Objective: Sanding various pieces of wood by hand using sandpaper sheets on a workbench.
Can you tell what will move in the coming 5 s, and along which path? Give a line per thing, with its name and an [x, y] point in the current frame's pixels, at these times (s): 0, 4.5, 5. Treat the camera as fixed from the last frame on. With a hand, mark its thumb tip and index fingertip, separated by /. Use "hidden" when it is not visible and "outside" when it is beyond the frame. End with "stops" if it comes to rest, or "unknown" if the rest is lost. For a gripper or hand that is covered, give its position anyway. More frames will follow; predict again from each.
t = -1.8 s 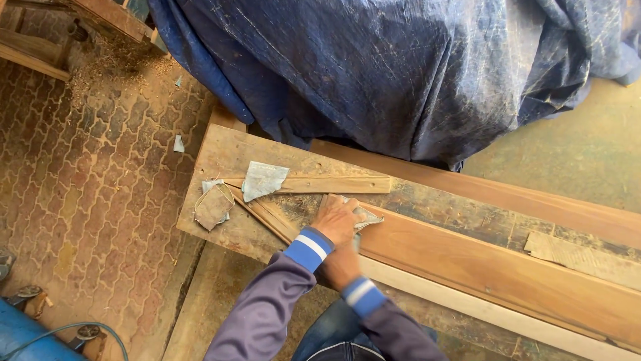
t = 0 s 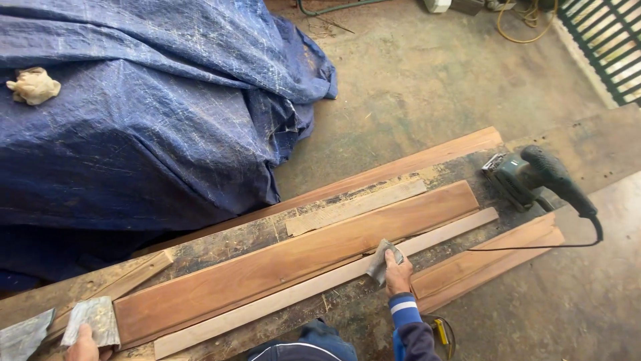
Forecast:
long wide reddish-brown wooden plank: [301, 257] outside [171, 356]
teal and white folded sandpaper: [384, 261] outside outside
right hand: [389, 250]/[389, 247] outside [113, 355]/outside

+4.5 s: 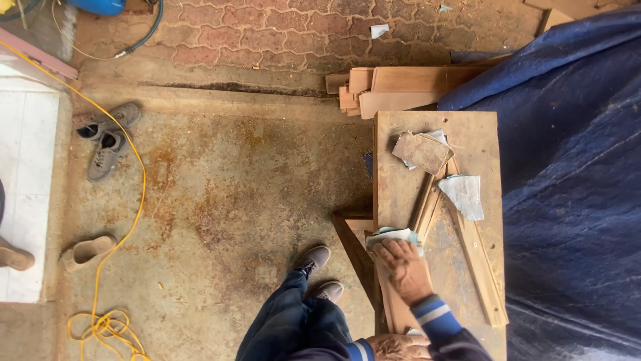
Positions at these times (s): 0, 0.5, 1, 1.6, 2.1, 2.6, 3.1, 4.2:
long wide reddish-brown wooden plank: [406, 316] [409, 316] [413, 316] outside outside outside outside outside
pale grey folded sandpaper sheet: hidden hidden [426, 345] [393, 286] [407, 297] [428, 311] [429, 308] [429, 298]
teal and white folded sandpaper: [393, 240] [418, 235] [454, 248] [440, 320] outside outside outside [411, 330]
right hand: [394, 259]/[377, 241] [420, 257]/[403, 242] [449, 259]/[441, 246] [412, 319]/[434, 306] outside outside outside/[395, 356] [379, 312]/[411, 308]

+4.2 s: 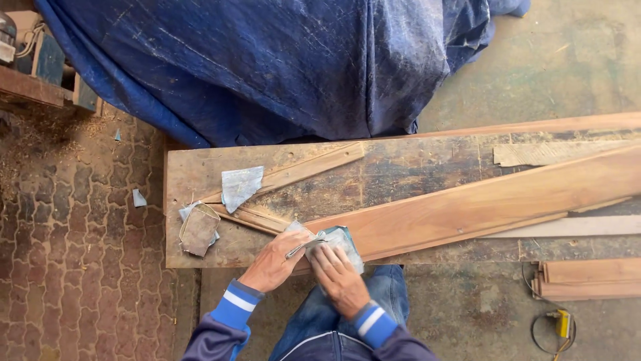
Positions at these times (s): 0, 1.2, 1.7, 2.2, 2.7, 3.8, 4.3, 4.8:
long wide reddish-brown wooden plank: [486, 207] [464, 217] [499, 197] [491, 185] [480, 192] [487, 204] [490, 204] [496, 208]
pale grey folded sandpaper sheet: [301, 240] [301, 242] [299, 239] [355, 235] [371, 233] [373, 237] stops
teal and white folded sandpaper: [339, 249] [371, 257] [414, 239] [448, 215] [452, 208] [447, 213] [482, 222] [450, 243]
left hand: [304, 251]/[309, 239] [300, 249]/[305, 241] [301, 253]/[309, 237] [353, 255]/[372, 229] [370, 250]/[387, 227] [369, 253]/[390, 227] [370, 255]/[391, 229] [371, 260]/[391, 231]
right hand: [324, 280]/[312, 255] [365, 278]/[350, 257] [409, 253]/[392, 235] [445, 229]/[429, 209] [448, 224]/[438, 204] [452, 229]/[440, 207] [480, 241]/[467, 224] [440, 267]/[428, 251]

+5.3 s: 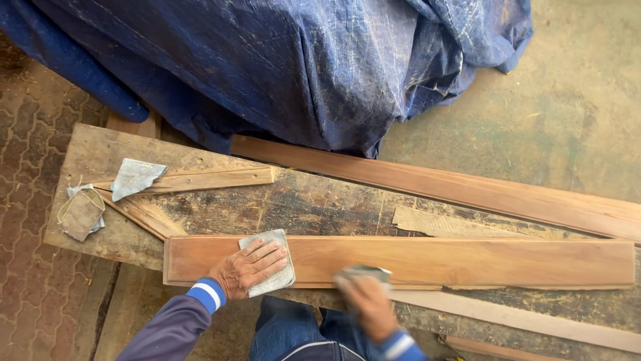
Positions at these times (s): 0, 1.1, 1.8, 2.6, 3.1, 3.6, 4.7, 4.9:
long wide reddish-brown wooden plank: [396, 262] [357, 270] [354, 292] [347, 266] [359, 264] [354, 262] [346, 259] [348, 260]
pale grey folded sandpaper sheet: [266, 262] [193, 278] [183, 274] [318, 265] stops
teal and white folded sandpaper: [364, 280] [324, 242] [296, 254] [524, 294] [538, 300] [548, 302] [579, 281] [438, 262]
left hand: [264, 281]/[285, 258] [197, 298]/[205, 269] [183, 288]/[198, 269] [315, 281]/[336, 261] [317, 279]/[339, 258] stops
right hand: [354, 295]/[341, 276] [317, 267]/[307, 242] [293, 274]/[278, 248] [500, 293]/[503, 272] [523, 310]/[521, 286] [534, 311]/[529, 285] [543, 272]/[545, 256] [422, 275]/[422, 249]

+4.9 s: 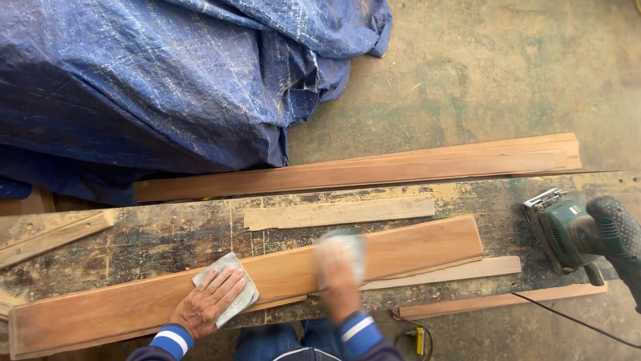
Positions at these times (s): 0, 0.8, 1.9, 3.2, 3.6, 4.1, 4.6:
long wide reddish-brown wooden plank: [255, 280] [260, 283] [254, 281] [241, 282] stops
pale grey folded sandpaper sheet: [225, 289] [228, 292] [183, 300] [183, 296] stops
teal and white folded sandpaper: [340, 257] [459, 242] [361, 272] [242, 297] [352, 258] [355, 257] [360, 247]
left hand: [230, 306]/[242, 278] [225, 310]/[243, 283] [178, 318]/[197, 293] [177, 313]/[198, 290] [177, 314]/[196, 290] [176, 313]/[197, 291] [172, 310]/[196, 288]
right hand: [330, 274]/[321, 249] [431, 255]/[428, 232] [352, 277]/[348, 257] [254, 308]/[233, 288] [332, 260]/[340, 242] [334, 256]/[337, 242] [336, 251]/[342, 237]

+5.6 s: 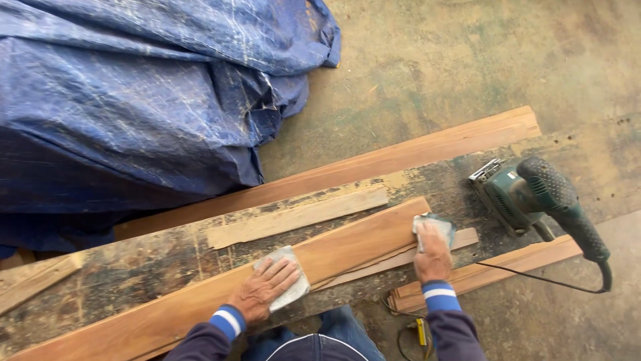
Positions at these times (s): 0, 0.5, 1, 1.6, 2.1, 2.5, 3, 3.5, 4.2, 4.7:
long wide reddish-brown wooden plank: [215, 296] [237, 291] [222, 297] [235, 285] [227, 286] [227, 283] [226, 282] [238, 281] [248, 285] [227, 284]
pale grey folded sandpaper sheet: [281, 278] [293, 278] [290, 281] [285, 276] [281, 273] [281, 272] [281, 269] [346, 254] [325, 263] [353, 247]
teal and white folded sandpaper: [435, 232] [450, 233] [436, 228] [414, 219] [416, 223] [363, 245] [375, 247] [439, 230] stops
left hand: [275, 297]/[297, 271] [283, 297]/[309, 274] [280, 299]/[307, 275] [280, 292]/[301, 271] [278, 291]/[297, 268] [278, 289]/[297, 265] [270, 293]/[297, 262] [334, 275]/[362, 249] [320, 286]/[342, 255] [345, 265]/[367, 243]
right hand: [416, 250]/[412, 235] [441, 244]/[434, 226] [426, 237]/[421, 220] [396, 228]/[396, 211] [405, 233]/[401, 218] [356, 256]/[348, 241] [368, 257]/[359, 242] [430, 245]/[423, 220] stops

